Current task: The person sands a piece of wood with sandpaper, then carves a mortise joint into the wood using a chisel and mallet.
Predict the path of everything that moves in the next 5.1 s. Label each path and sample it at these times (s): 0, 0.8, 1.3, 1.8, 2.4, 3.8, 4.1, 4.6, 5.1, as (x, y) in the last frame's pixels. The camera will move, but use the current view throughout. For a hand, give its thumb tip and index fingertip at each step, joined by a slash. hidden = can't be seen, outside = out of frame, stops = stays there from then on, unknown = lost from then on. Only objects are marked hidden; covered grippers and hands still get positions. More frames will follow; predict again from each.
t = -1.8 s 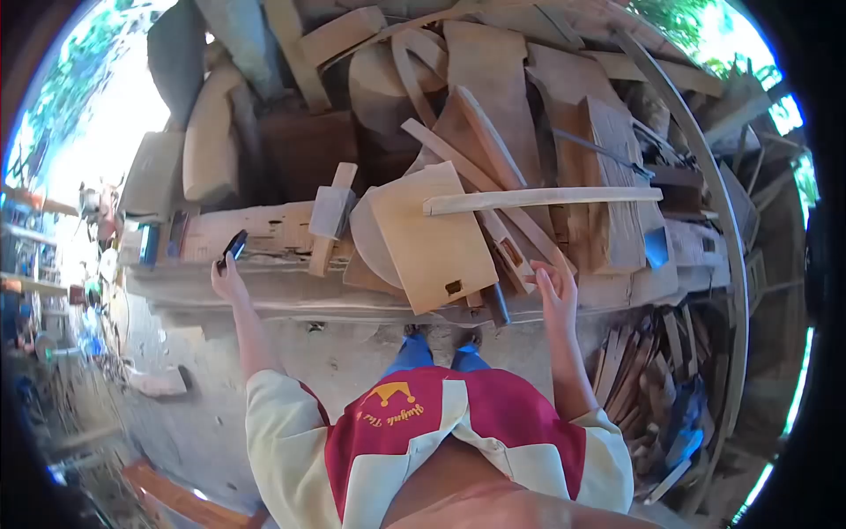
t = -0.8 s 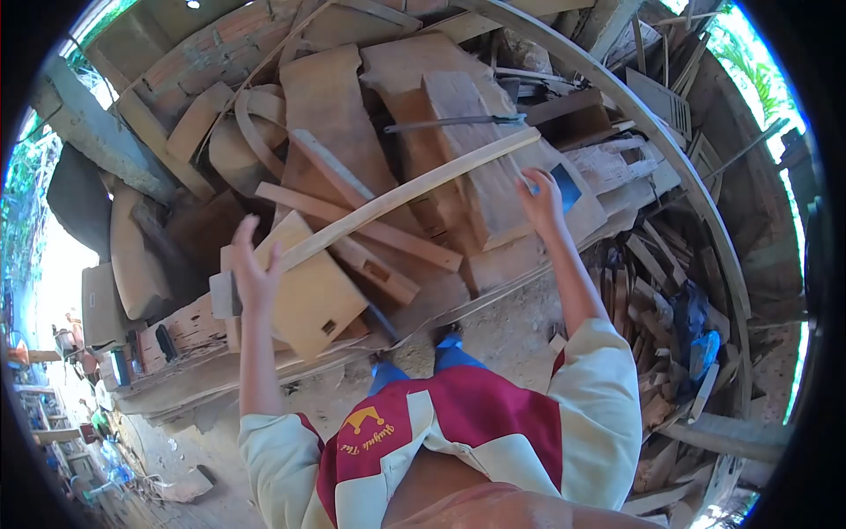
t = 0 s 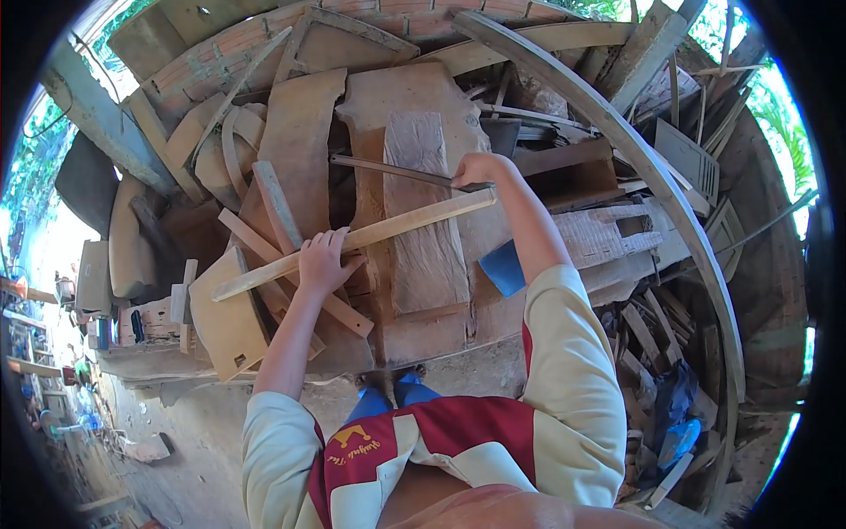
long pale wooden strip: (357, 238) (324, 252) (312, 259) (312, 259) (325, 253) (323, 244) (324, 245) (327, 244) (338, 243)
long metal file: (403, 172) (399, 179) (382, 183) (460, 235) (480, 204) (468, 205) (479, 246) (467, 196) (496, 262)
left hand: (362, 258)/(346, 229) (329, 269)/(312, 255) (375, 212)/(387, 216) (461, 262)/(466, 264) (453, 228)/(444, 218) (457, 213)/(450, 194) (458, 213)/(451, 194) (458, 212)/(451, 192) (474, 221)/(470, 200)
right hand: (453, 186)/(463, 182) (452, 193)/(452, 191) (415, 252)/(406, 262) (441, 310)/(431, 319) (482, 271)/(484, 279) (476, 265)/(481, 276) (490, 316)/(495, 327) (476, 257)/(477, 264) (506, 330)/(510, 340)

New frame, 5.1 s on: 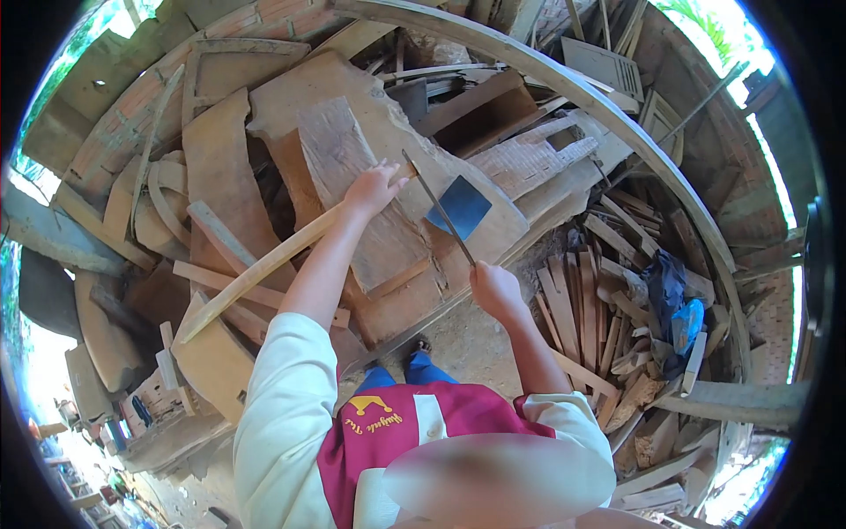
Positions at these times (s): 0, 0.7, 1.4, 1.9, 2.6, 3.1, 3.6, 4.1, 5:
long metal file: (440, 210) (411, 162) (430, 196) (403, 153) (408, 161) (432, 199) (403, 153) (433, 203) (405, 159)
right hand: (473, 269)/(481, 278) (434, 217)/(438, 224) (460, 255)/(470, 263) (428, 203)/(431, 208) (436, 207)/(441, 216) (463, 256)/(470, 261) (429, 200)/(435, 209) (462, 260)/(471, 267) (435, 206)/(441, 212)

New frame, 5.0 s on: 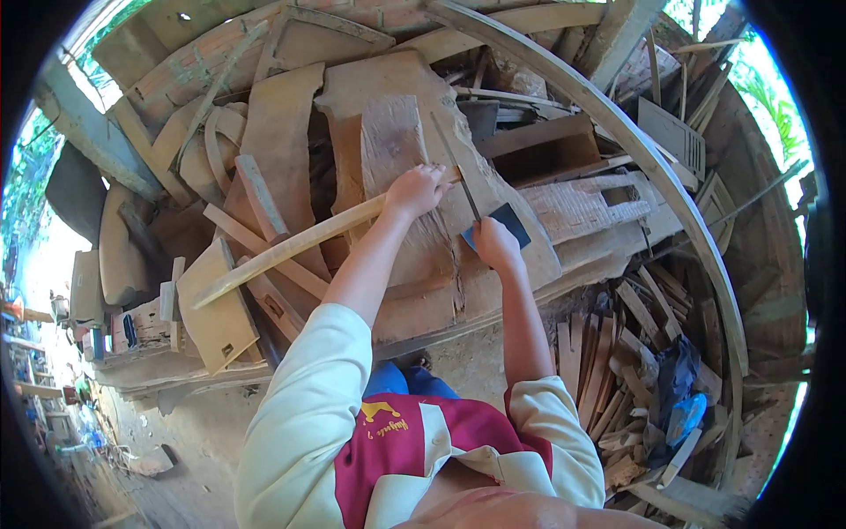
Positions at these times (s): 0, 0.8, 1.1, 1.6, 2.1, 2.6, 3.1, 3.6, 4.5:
long metal file: (457, 171) (455, 159) (473, 219) (456, 163) (462, 187) (469, 198) (446, 144) (471, 211) (448, 155)
right hand: (475, 224)/(479, 233) (468, 216)/(470, 224) (488, 285)/(495, 296) (472, 222)/(476, 231) (477, 251)/(481, 259) (488, 261)/(494, 273) (461, 195)/(468, 206) (488, 274)/(493, 285) (466, 208)/(471, 217)

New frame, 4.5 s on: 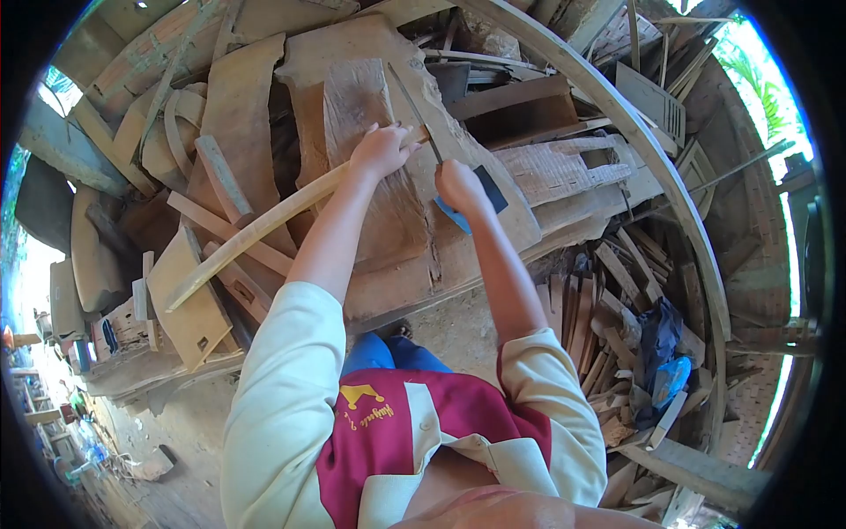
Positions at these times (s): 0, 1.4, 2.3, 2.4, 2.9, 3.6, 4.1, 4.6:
long metal file: (416, 118) (436, 153) (434, 151) (441, 169) (447, 177) (428, 128) stops
small blue-gray sandpaper piece: (486, 192) (486, 192) (486, 192) (486, 192) (486, 192) (486, 192) (461, 204) (480, 225)
right hand: (438, 172)/(443, 181) (454, 214)/(460, 227) (450, 217)/(455, 228) (457, 239)/(464, 248) (469, 247)/(475, 259) (442, 178)/(452, 186) (447, 182)/(465, 179) (491, 184)/(480, 178)

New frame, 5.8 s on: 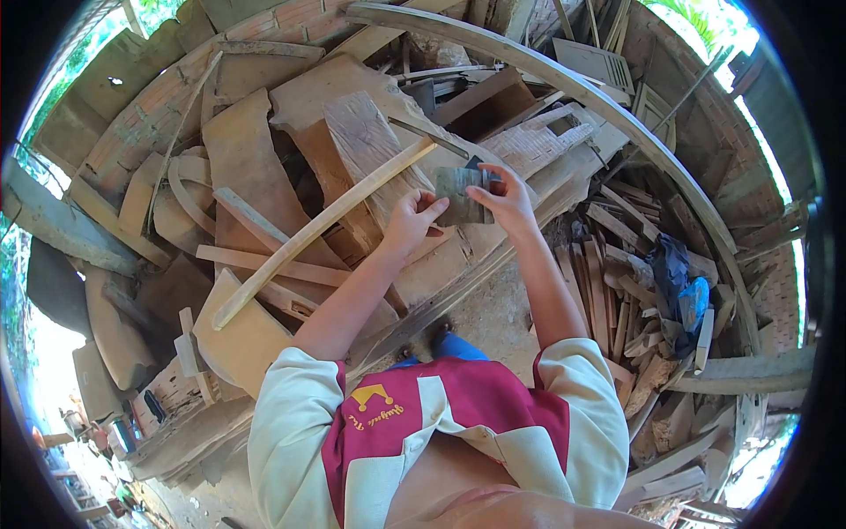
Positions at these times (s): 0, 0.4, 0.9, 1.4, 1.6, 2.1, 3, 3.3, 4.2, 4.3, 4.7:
small blue-gray sandpaper piece: (463, 196) (467, 134) (470, 132) (474, 150) (474, 148) (491, 145) (481, 152) (480, 151) (469, 147) stops
left hand: (445, 200)/(439, 204) (456, 145)/(449, 156) (442, 156)/(438, 163) (453, 160)/(445, 179) (451, 164)/(438, 174) (448, 162)/(444, 171) (437, 148)/(434, 162) (446, 162)/(429, 154) (458, 135)/(444, 140) (428, 124)/(413, 132) (425, 153)/(408, 145)
right hand: (469, 190)/(477, 167) (474, 120)/(477, 122) (457, 148)/(459, 144) (442, 174)/(441, 169) (447, 173)/(447, 169) (461, 170)/(464, 171) (450, 170)/(450, 180) (448, 175)/(445, 183) (447, 165)/(451, 178) (446, 160)/(448, 181) (451, 158)/(443, 174)

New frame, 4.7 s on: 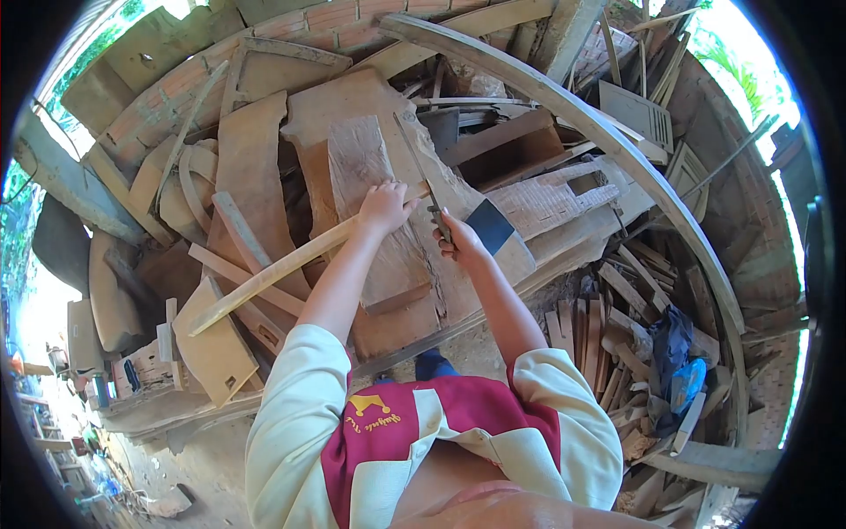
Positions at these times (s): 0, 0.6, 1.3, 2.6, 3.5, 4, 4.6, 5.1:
long metal file: (419, 167) (415, 164) (413, 158) (424, 188) (417, 176) (434, 206) (407, 163) (443, 216)
small blue-gray sandpaper piece: (439, 220) (443, 224) (441, 215) (450, 233) (443, 218) (464, 257) (433, 198) (470, 269)
left hand: (417, 201)/(403, 188) (432, 216)/(435, 197) (433, 208)/(438, 204) (412, 201)/(404, 184) stops
right hand: (445, 210)/(434, 226) (446, 212)/(445, 217) (429, 211)/(432, 211) (451, 236)/(457, 247) (443, 222)/(450, 233) (463, 263)/(469, 271) (433, 203)/(440, 212) (472, 275)/(477, 281)

